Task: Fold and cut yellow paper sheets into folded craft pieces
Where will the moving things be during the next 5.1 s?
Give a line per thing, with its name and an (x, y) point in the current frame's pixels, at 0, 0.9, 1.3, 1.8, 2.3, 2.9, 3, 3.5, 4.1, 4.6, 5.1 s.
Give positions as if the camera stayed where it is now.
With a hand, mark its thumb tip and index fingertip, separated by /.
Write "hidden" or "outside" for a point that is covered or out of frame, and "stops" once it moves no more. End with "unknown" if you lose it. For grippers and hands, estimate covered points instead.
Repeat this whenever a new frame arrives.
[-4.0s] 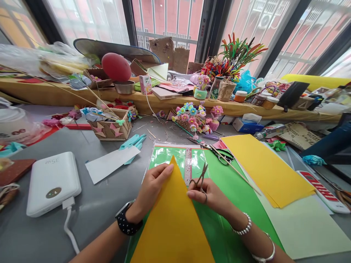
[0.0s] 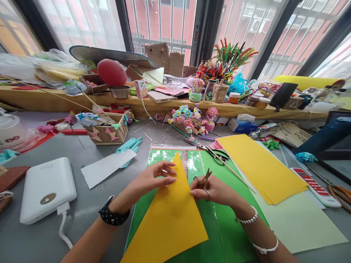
folded yellow paper triangle: (169, 219) (170, 212) (167, 206) (166, 212) (165, 212) (164, 213) stops
small metal scissors: (205, 183) (205, 175) (201, 177) (198, 196) stops
left hand: (175, 177)/(175, 166) (180, 183)/(180, 185) (173, 176)/(175, 175) (173, 180)/(175, 179) (173, 181)/(176, 180) stops
right hand: (191, 194)/(191, 195) (190, 177)/(191, 183) (194, 182)/(203, 197) (198, 197)/(205, 230) (196, 197)/(201, 230) (194, 196)/(202, 225) (194, 197)/(203, 224) (194, 196)/(202, 224) (195, 194)/(202, 219) (194, 194)/(201, 218) (194, 197)/(204, 217)

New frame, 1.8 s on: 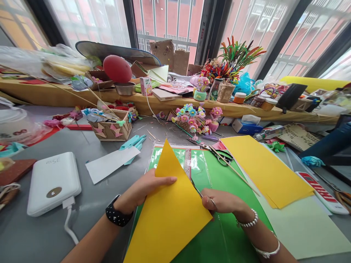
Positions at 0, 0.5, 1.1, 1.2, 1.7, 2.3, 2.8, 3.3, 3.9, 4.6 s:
right hand: (204, 198)/(208, 230) (202, 197)/(205, 230) (199, 197)/(206, 225) (199, 197)/(207, 224) (200, 196)/(206, 225) (201, 194)/(205, 219) (199, 194)/(205, 218) (199, 197)/(207, 217) (201, 197)/(212, 218) (201, 197)/(212, 218)

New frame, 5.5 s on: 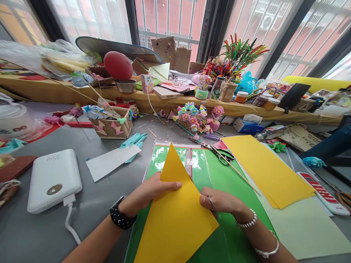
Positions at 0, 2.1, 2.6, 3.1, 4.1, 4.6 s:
left hand: (183, 184)/(185, 182) (184, 185)/(187, 183) (184, 186)/(186, 183) (185, 187)/(187, 184) (185, 188)/(187, 184) (186, 192)/(189, 188)
right hand: (201, 199)/(210, 215) (201, 196)/(201, 218) (201, 197)/(201, 217) (201, 198)/(201, 217) (203, 198)/(207, 214) (203, 198)/(211, 213)

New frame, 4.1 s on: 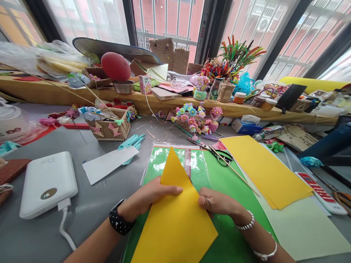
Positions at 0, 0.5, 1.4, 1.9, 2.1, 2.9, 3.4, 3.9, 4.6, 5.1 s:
folded yellow paper triangle: (174, 222) (175, 225) (166, 195) (168, 205) (170, 206) (171, 199) (167, 196) (165, 194) (166, 199) (166, 199)
small metal scissors: (202, 197) (200, 195) (215, 169) (209, 172) (209, 175) (212, 172) (207, 177) (204, 189) (203, 194) (201, 193)
left hand: (183, 190)/(186, 186) (185, 194)/(188, 190) (170, 169)/(170, 167) (176, 174)/(176, 173) (178, 177)/(179, 176) (180, 183)/(180, 180) (175, 181)/(175, 178) (175, 181)/(174, 178) (174, 184)/(175, 181) (175, 185)/(176, 181)
right hand: (201, 200)/(206, 217) (201, 200)/(210, 216) (202, 171)/(206, 174) (194, 177)/(194, 178) (192, 179)/(195, 182) (196, 175)/(198, 180) (199, 180)/(203, 189) (195, 199)/(209, 209) (193, 207)/(209, 213) (192, 205)/(207, 214)

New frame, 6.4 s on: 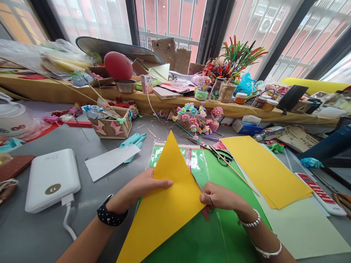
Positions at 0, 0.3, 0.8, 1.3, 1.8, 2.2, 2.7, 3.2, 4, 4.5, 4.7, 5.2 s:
small metal scissors: (203, 192) (203, 192) (202, 193) (202, 193) (202, 193) (202, 193) (202, 192) (202, 193) (202, 193) (202, 192) (202, 192) (208, 177)
right hand: (200, 196)/(208, 223) (200, 197)/(208, 223) (202, 196)/(207, 224) (201, 198)/(208, 223) (201, 196)/(208, 221) (202, 197)/(210, 221) (200, 195)/(208, 217) (203, 195)/(210, 221) (200, 198)/(212, 221) (202, 196)/(211, 221) (202, 196)/(210, 221) (193, 185)/(196, 187)

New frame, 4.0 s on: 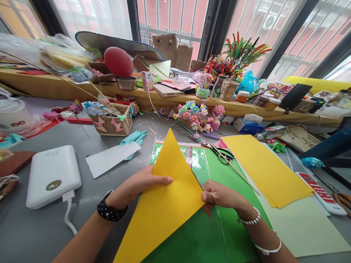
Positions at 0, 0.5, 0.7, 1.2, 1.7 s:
folded yellow paper triangle: (166, 197) (167, 197) (166, 197) (169, 195) (181, 160)
small metal scissors: (203, 191) (203, 190) (203, 190) (209, 175) (223, 167)
right hand: (202, 196)/(212, 218) (203, 194)/(212, 219) (203, 194)/(211, 219) (194, 182)/(197, 185) (205, 164)/(205, 166)

